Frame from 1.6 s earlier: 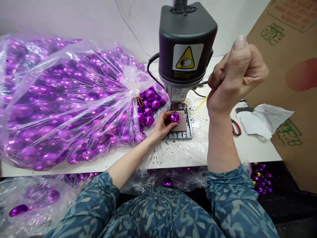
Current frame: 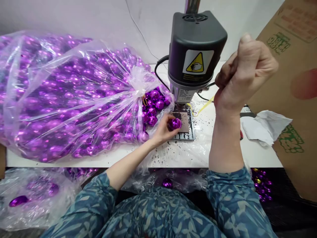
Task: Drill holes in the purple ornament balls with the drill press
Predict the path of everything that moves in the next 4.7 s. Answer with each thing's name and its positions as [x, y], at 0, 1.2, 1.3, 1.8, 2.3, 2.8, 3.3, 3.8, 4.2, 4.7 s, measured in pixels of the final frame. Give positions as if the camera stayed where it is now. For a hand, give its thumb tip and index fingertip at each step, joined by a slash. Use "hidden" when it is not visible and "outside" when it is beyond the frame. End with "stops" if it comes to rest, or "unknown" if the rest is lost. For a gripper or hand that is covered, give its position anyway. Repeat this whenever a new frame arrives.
purple ornament ball: hidden [172, 120] [172, 118] [172, 118] [176, 119] [177, 119] [178, 119] [178, 119] [174, 128] [170, 155]
drill press feed lever: [212, 84] [215, 85] [216, 85] [216, 86] [216, 87] [214, 88] [211, 92] [209, 96] [212, 87] [212, 87]
left hand: [179, 131]/[175, 122] [175, 125]/[172, 115] [175, 124]/[173, 114] [174, 124]/[174, 113] [180, 125]/[177, 114] [182, 125]/[179, 113] [182, 125]/[179, 114] [181, 125]/[179, 114] [177, 134]/[175, 124] [155, 124]/[159, 118]
right hand: [265, 31]/[235, 75] [275, 36]/[234, 75] [281, 37]/[233, 75] [279, 41]/[234, 75] [282, 44]/[235, 77] [268, 57]/[231, 89] [234, 93]/[220, 111] [220, 107]/[220, 119] [272, 42]/[232, 83] [266, 48]/[232, 83]

